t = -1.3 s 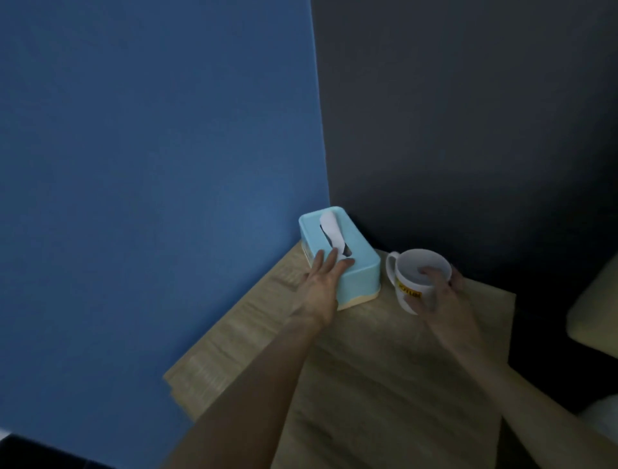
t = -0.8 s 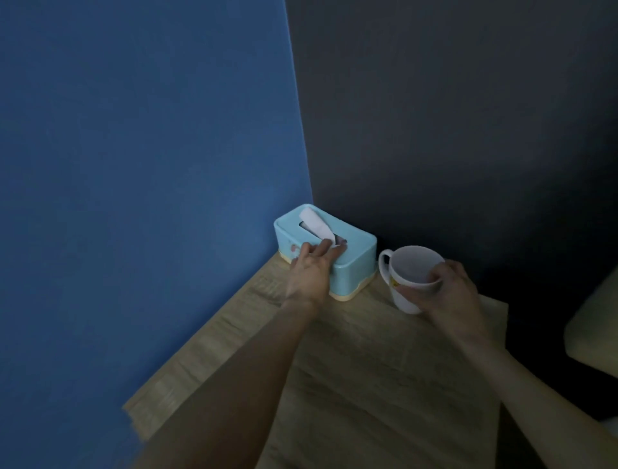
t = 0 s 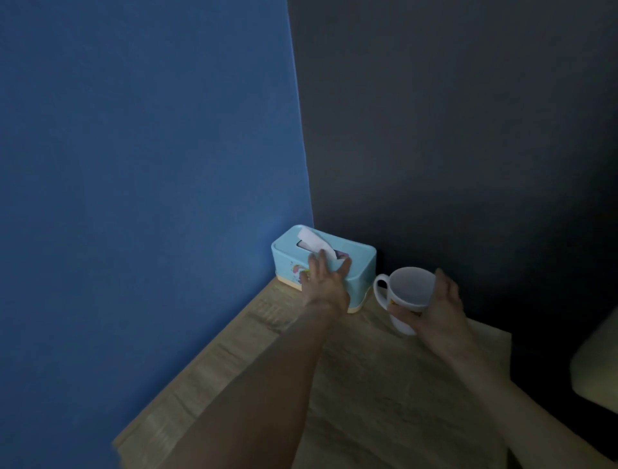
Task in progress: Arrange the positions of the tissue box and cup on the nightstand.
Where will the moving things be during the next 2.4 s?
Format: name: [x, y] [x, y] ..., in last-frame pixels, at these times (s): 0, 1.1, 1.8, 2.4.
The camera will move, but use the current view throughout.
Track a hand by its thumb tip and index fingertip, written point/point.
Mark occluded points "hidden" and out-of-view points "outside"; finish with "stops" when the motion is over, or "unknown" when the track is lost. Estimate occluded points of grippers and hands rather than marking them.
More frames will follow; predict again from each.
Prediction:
white mug with yellow label: [410, 299] [409, 296] [401, 293] [398, 293]
left hand: [338, 289]/[345, 253] [354, 280]/[347, 253] [350, 278]/[341, 248] [292, 446]/[306, 409]
right hand: [389, 310]/[438, 266] [390, 301]/[434, 264] [385, 292]/[443, 258] outside/[388, 450]

